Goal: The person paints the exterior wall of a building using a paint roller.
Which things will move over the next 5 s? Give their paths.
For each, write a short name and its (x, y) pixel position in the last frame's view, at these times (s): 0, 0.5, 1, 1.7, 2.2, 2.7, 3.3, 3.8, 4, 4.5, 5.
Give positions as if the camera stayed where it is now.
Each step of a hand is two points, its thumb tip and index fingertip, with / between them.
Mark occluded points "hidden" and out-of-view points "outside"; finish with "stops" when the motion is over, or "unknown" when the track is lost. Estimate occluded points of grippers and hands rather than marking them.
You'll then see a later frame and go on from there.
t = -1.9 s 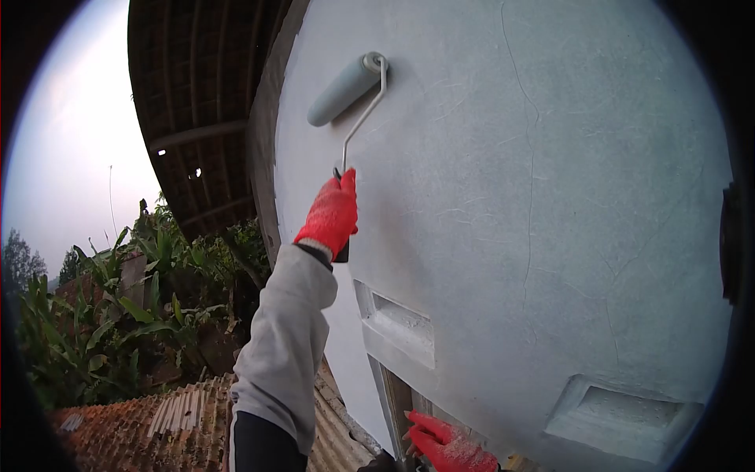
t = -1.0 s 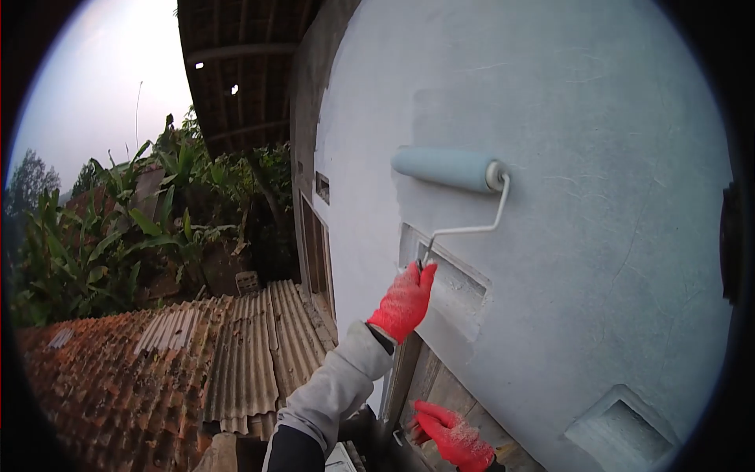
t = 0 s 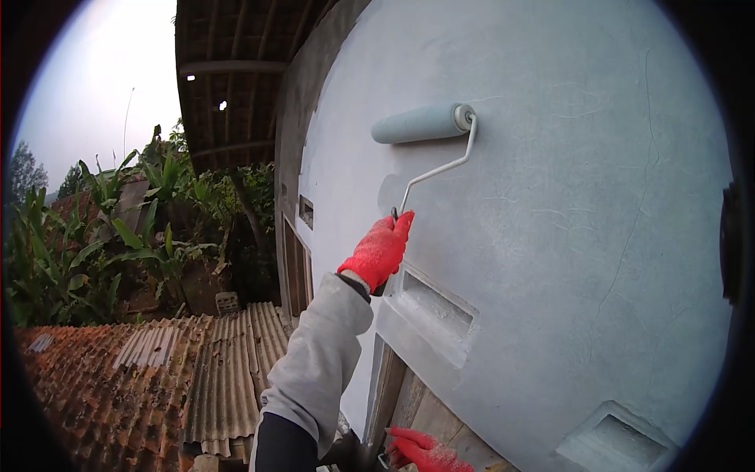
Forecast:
blue paint roller with white frame: (422, 124) (415, 136) (407, 123) (415, 64) (437, 48) (443, 82) (434, 68) (421, 136) (406, 88) (407, 106) (437, 123)
left hand: (410, 214)/(404, 240) (400, 224)/(390, 247) (395, 209)/(388, 232) (419, 141)/(412, 165) (426, 135)/(416, 158) (428, 174)/(413, 199) (425, 159)/(409, 182) (398, 227)/(388, 242) (401, 169)/(394, 192) (396, 182)/(388, 207) (441, 235)/(440, 255)
right hand: (403, 449)/(391, 431) (388, 440)/(383, 420) (392, 441)/(381, 421) (418, 436)/(407, 415) (401, 420)/(395, 402) (400, 430)/(387, 419) (392, 423)/(381, 412) (400, 404)/(384, 393) (388, 396)/(382, 384) (396, 414)/(391, 404) (417, 383)/(433, 356)

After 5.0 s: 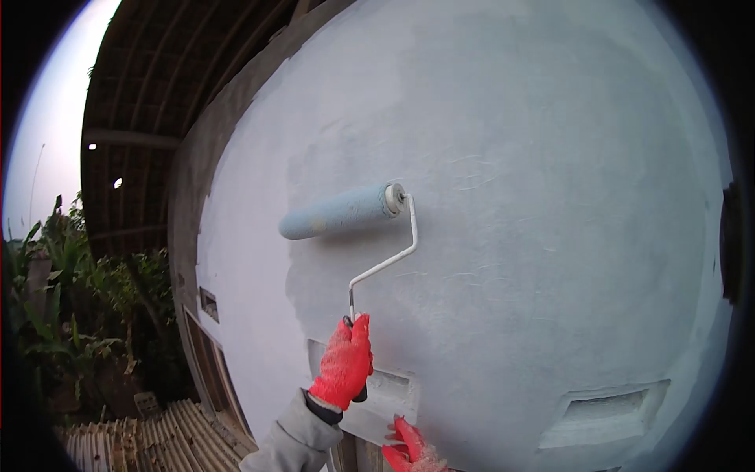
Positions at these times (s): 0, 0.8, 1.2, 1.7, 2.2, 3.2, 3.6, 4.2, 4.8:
blue paint roller with white frame: (342, 211) (593, 106) hidden outside outside outside (393, 69) (367, 60) (393, 108)
left hand: (363, 318)/(366, 335) (619, 268)/(600, 276) (670, 215)/(657, 204) (643, 285)/(639, 268) (605, 361)/(607, 334) (529, 433)/(523, 412) (465, 447)/(459, 431) (399, 426)/(395, 405) (435, 249)/(425, 213)
right hand: (384, 449)/(388, 422) (574, 339)/(624, 276) (698, 167)/(703, 139) (625, 33)/(619, 33) (602, 34)/(599, 35) (526, 51)/(521, 50) (460, 172)/(461, 126) (426, 159)/(431, 114) (419, 227)/(421, 206)

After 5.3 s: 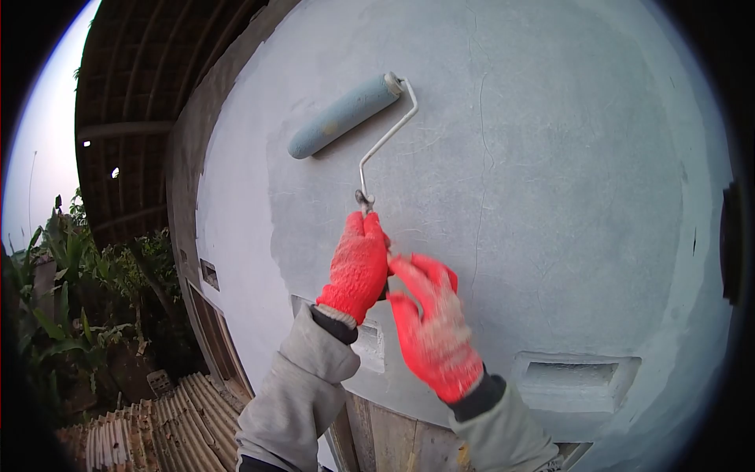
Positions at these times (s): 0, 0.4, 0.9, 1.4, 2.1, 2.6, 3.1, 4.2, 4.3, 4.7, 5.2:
blue paint roller with white frame: (346, 116) (379, 217) (384, 303) (385, 268) (351, 80) (319, 75) (312, 92) (288, 116) (290, 131) (291, 137) (291, 145)
left hand: (378, 219)/(381, 229) (377, 335)/(370, 336) (396, 388)/(386, 387) (396, 369)/(390, 371) (352, 170)/(348, 191) (317, 145)/(316, 167) (305, 164)/(302, 187) (289, 184)/(291, 204) (289, 201)/(291, 221) unknown
right hand: (396, 298)/(396, 261) (419, 428)/(416, 410) (447, 440)/(447, 424) (440, 462)/(432, 450) (415, 458)/(420, 434) (406, 445)/(400, 434) (388, 442)/(375, 434) (380, 439)/(366, 429) (381, 441)/(368, 431) unknown

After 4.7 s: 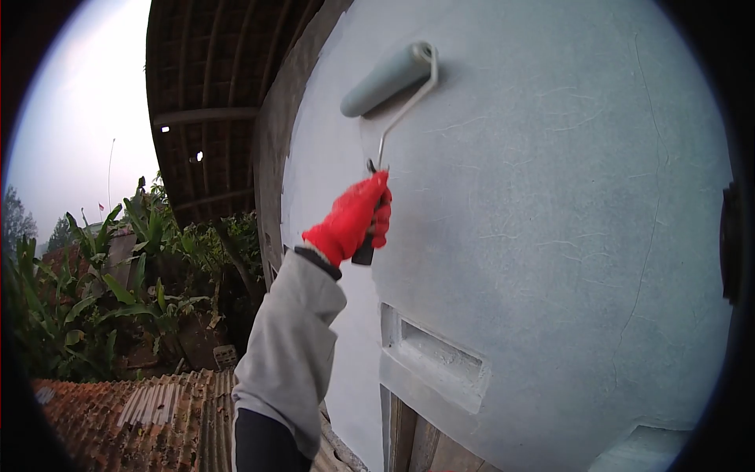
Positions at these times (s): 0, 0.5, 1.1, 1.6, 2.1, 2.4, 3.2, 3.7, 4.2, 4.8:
blue paint roller with white frame: (390, 99) (392, 109) (464, 123) hidden hidden hidden hidden hidden hidden hidden

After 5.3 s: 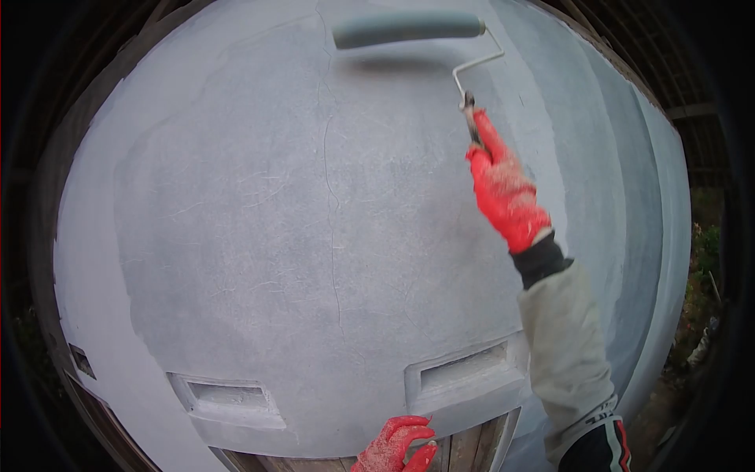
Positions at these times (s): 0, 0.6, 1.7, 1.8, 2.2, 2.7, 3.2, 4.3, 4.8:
blue paint roller with white frame: (408, 27) (384, 2) (345, 13) (348, 13) (339, 11) outside (272, 11) (341, 292) (329, 215)
left hand: (430, 449)/(431, 432) (411, 417)/(407, 401) (392, 442)/(386, 424) (384, 446)/(379, 430) (361, 461)/(352, 445) (365, 466)/(358, 451) outside/(327, 465) outside outside
right hand: (476, 156)/(475, 119) (438, 56)/(437, 54) (425, 73)/(422, 56) (433, 72)/(422, 52) (418, 71)/(416, 48) (390, 57)/(388, 43) (324, 67)/(329, 48) (385, 428)/(391, 394) (352, 386)/(356, 367)

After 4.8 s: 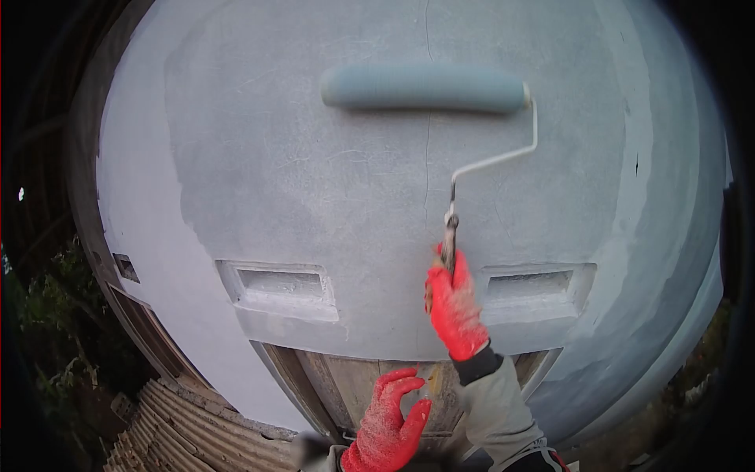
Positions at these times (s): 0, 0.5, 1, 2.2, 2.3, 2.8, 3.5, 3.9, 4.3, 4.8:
blue paint roller with white frame: (425, 88) (432, 121) (437, 208) (515, 246) (515, 252) (513, 263) (523, 206) (524, 236) (541, 172) (539, 180)
left hand: (424, 403)/(419, 382) (429, 389)/(417, 363) (447, 387)/(437, 356) (532, 381)/(533, 353) (535, 378)/(536, 351) (533, 384)/(538, 359) (552, 365)/(545, 335) (544, 318)/(545, 303) (535, 325)/(522, 300) (516, 342)/(503, 310)
right hand: (425, 280)/(432, 259) (427, 297)/(434, 286) (432, 351)/(439, 341) (515, 354)/(518, 353) (515, 362)/(516, 361) (514, 364)/(516, 361) (526, 342)/(529, 340) (518, 370)/(526, 355) (557, 317)/(570, 291) (544, 318)/(562, 290)

